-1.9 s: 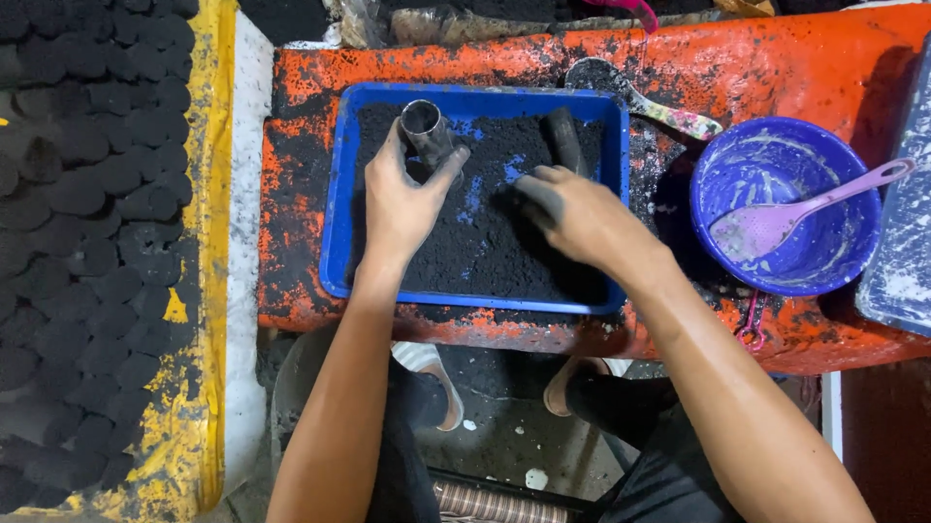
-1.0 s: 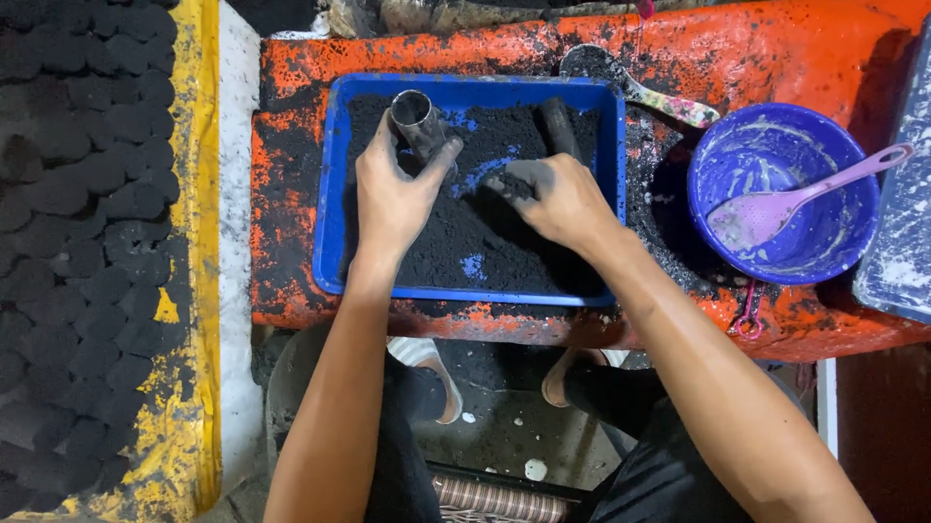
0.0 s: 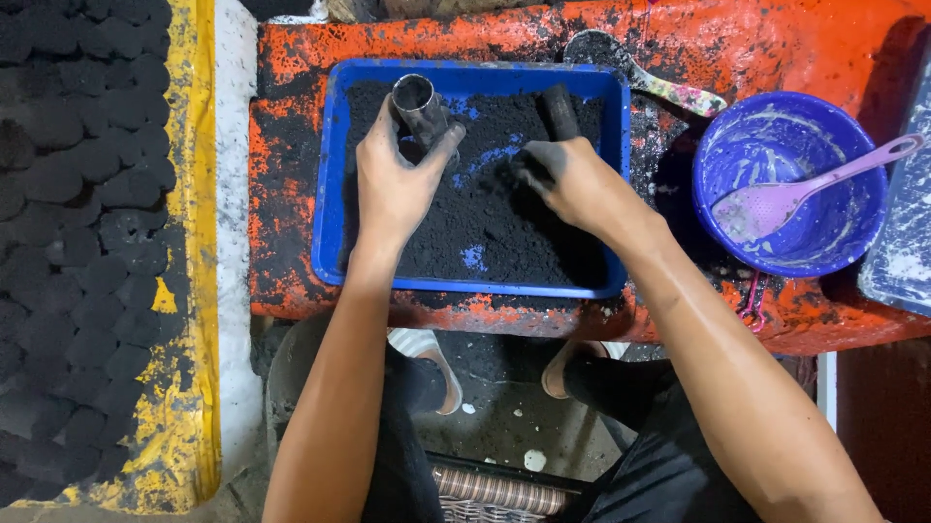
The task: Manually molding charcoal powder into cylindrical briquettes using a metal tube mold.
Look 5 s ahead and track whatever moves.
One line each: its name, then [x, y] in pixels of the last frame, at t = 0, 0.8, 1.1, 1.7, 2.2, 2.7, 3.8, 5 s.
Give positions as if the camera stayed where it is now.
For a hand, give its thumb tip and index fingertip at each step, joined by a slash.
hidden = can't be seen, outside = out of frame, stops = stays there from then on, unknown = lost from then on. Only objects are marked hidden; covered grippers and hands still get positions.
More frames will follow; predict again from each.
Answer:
metal tube mold: [422, 112] [425, 111] [430, 114] [425, 110] [421, 108] [425, 110] [449, 128] [505, 172]
left hand: [460, 130]/[438, 116] [461, 129]/[431, 107] [467, 131]/[439, 109] [460, 127]/[431, 104] [457, 127]/[429, 99] [460, 129]/[431, 103] [486, 147]/[457, 123] [535, 185]/[506, 160]
right hand: [521, 172]/[538, 182] [510, 220]/[500, 166] [465, 231]/[458, 199] [512, 175]/[513, 150] [523, 177]/[524, 156] [519, 178]/[518, 180] [488, 279]/[475, 181] [602, 47]/[544, 87]

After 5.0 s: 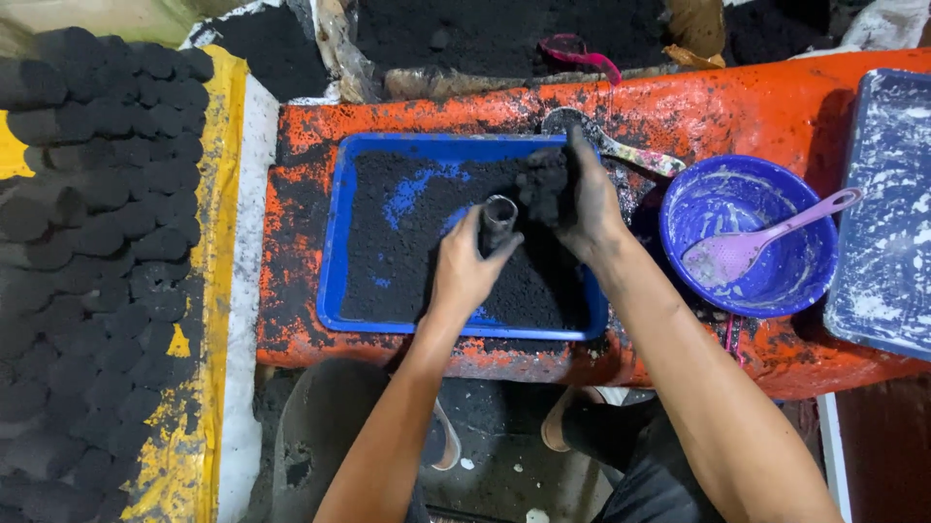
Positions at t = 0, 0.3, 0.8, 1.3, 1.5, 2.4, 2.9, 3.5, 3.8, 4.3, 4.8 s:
left hand: [521, 238]/[496, 216] [516, 248]/[499, 214] [513, 248]/[492, 209] [511, 254]/[495, 223] [506, 249]/[487, 221] [508, 245]/[492, 214] [516, 246]/[495, 220] [510, 250]/[496, 229] [498, 250]/[498, 226] [502, 253]/[501, 227] [511, 252]/[497, 235]
right hand: [569, 126]/[525, 156] [547, 112]/[529, 154] [563, 108]/[505, 159] [493, 175]/[493, 168] [532, 239]/[540, 222] [481, 312]/[492, 315] [589, 155]/[552, 165] [534, 191]/[528, 181] [513, 256]/[505, 231] [536, 255]/[514, 229] [548, 291]/[539, 271]

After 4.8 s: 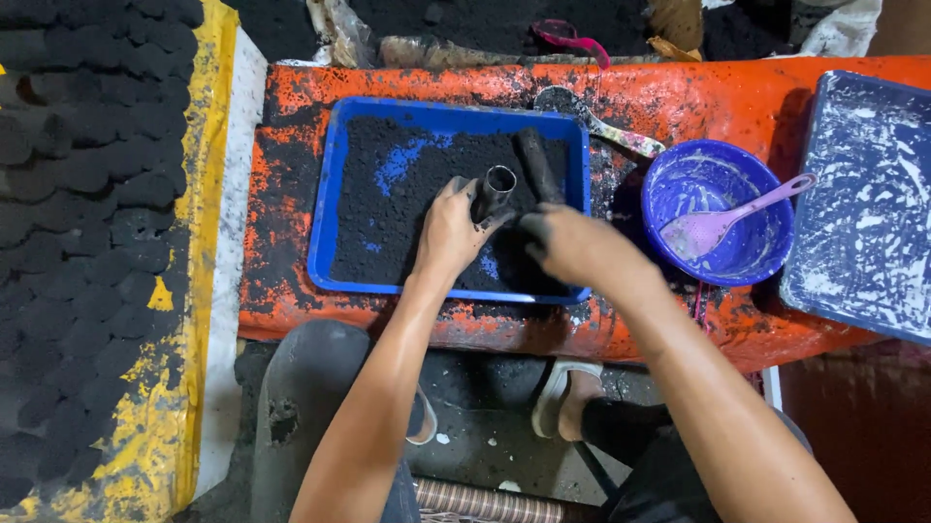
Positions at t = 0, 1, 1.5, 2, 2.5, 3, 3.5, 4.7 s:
left hand: [499, 217]/[486, 200] [500, 218]/[488, 196] [510, 213]/[489, 201] [517, 220]/[499, 206] [508, 222]/[499, 204] [517, 222]/[500, 202] [508, 228]/[499, 209] [512, 220]/[497, 203]
right hand: [535, 253]/[526, 235] [518, 283]/[537, 289] [577, 134]/[550, 154] [555, 99]/[532, 108] [539, 111]/[526, 104] [520, 130]/[518, 127] [544, 215]/[510, 190] [475, 329]/[465, 289]

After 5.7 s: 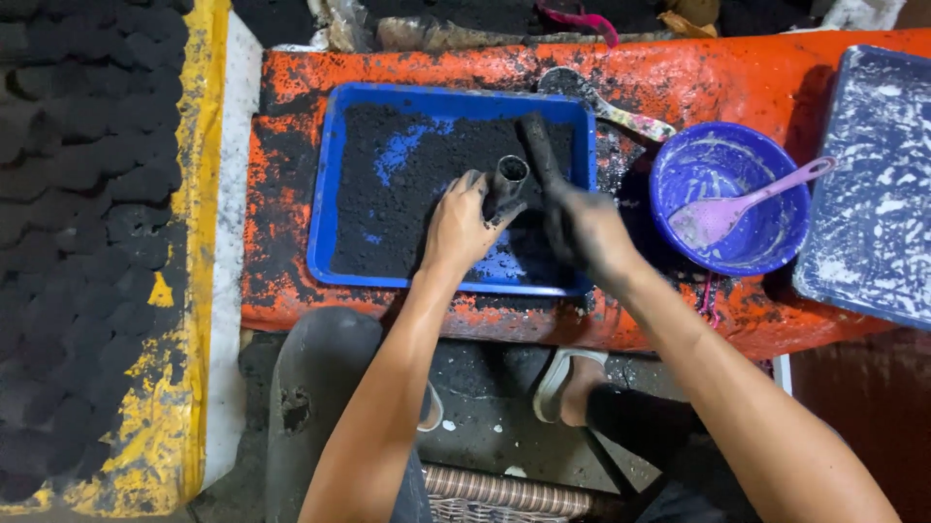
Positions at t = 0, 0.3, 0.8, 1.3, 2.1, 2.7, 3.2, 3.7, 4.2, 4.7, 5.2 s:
metal tube mold: [506, 185] [507, 185] [495, 202] [497, 198] [505, 201] [506, 206] [502, 217] stops
dark plunger rod: [544, 161] [544, 161] [544, 161] [544, 161] [572, 161] [619, 134] [515, 214] [494, 195] [477, 188] [456, 192] [494, 204]
left hand: [513, 210]/[497, 189] [515, 213]/[497, 190] [501, 212]/[496, 191] [507, 211]/[498, 195] [514, 221]/[499, 212] [519, 224]/[500, 214] [508, 230]/[492, 208] [514, 235]/[493, 205] [506, 242]/[490, 203] [491, 244]/[489, 209] [493, 248]/[486, 203]
right hand: [548, 191]/[545, 229] [600, 99]/[565, 122] [494, 180]/[490, 149] [512, 190]/[514, 170] [561, 210]/[559, 162] [620, 133]/[631, 117] [546, 175]/[553, 154] [532, 154]/[553, 150] [541, 181]/[534, 170] [518, 188]/[516, 178] [505, 185]/[525, 167]

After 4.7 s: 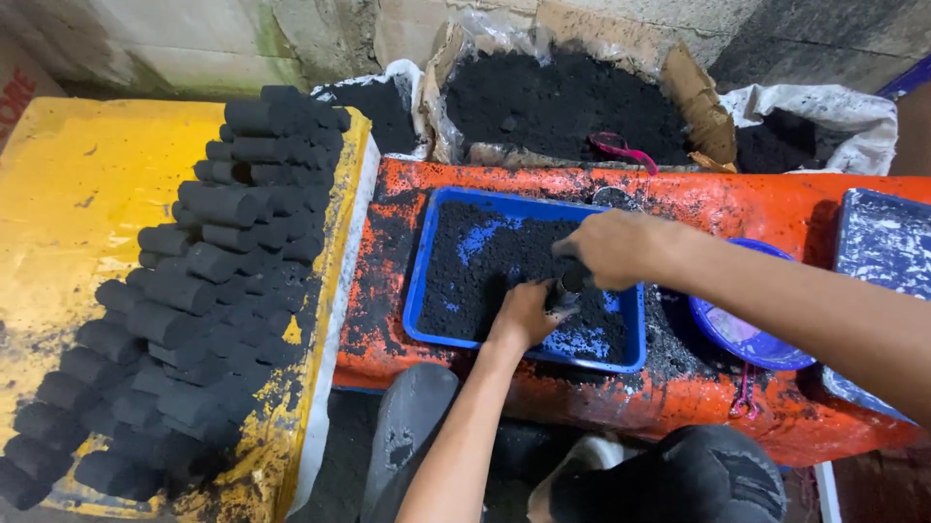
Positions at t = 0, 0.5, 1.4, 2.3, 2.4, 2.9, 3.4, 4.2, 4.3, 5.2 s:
metal tube mold: [561, 296] [566, 302] [562, 305] [566, 308] [562, 302] [553, 299] [545, 316] stops
dark plunger rod: [573, 272] [581, 280] [577, 288] [585, 301] [586, 293] [588, 363] [558, 382] [555, 382] [555, 382] [561, 376]
left hand: [558, 320]/[556, 291] [559, 323]/[553, 286] [566, 314]/[561, 298] [571, 323]/[561, 304] [567, 320]/[559, 294] [536, 271]/[526, 260] [558, 278]/[548, 289] [555, 284]/[548, 290] stops
right hand: [595, 274]/[590, 267] [579, 272]/[593, 260] [586, 271]/[597, 262] [605, 281]/[610, 277] [614, 287]/[619, 283] [591, 378]/[598, 366] [540, 403]/[559, 403] [539, 398]/[556, 402] [539, 398]/[556, 402] [539, 379]/[568, 371]

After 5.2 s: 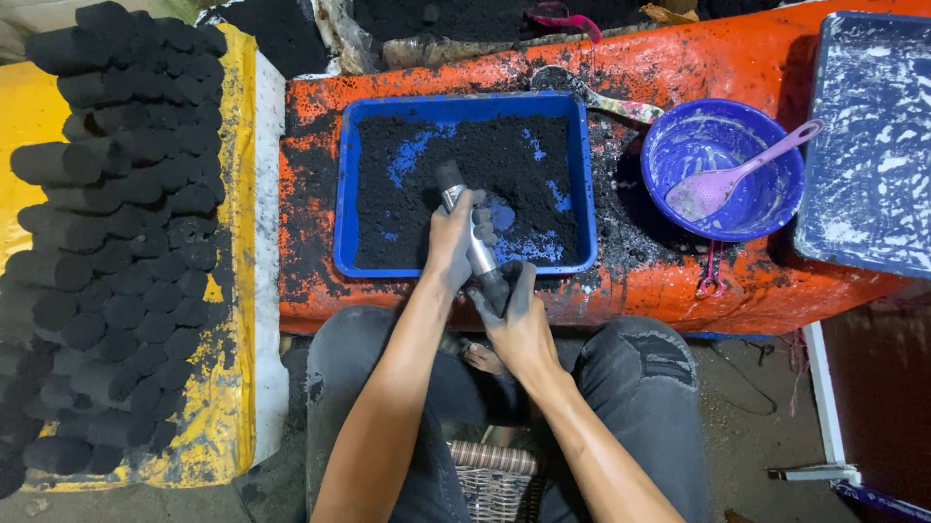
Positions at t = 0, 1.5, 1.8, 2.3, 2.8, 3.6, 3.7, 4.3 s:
metal tube mold: [468, 230] [499, 299] [498, 300] [497, 299] [494, 293] [475, 180] stops
dark plunger rod: [495, 289] [453, 347] [452, 349] [453, 345] [451, 344] [522, 219] stops
cylindrical charcoal briquette: [447, 174] [553, 250] [555, 250] [555, 249] [568, 250] [580, 237] [574, 239] [560, 243]
left hand: [485, 194]/[482, 198] [556, 295]/[534, 295] [556, 298]/[530, 294] [561, 300]/[538, 297] [548, 283]/[534, 279] [450, 169]/[427, 153] [474, 187]/[461, 170] [555, 243]/[553, 218]
right hand: [473, 296]/[506, 282] [545, 257]/[550, 247] [542, 257]/[552, 242] [544, 258]/[553, 239] [565, 240]/[565, 237] [576, 229]/[579, 228] [576, 232]/[578, 228] [573, 234]/[563, 228]

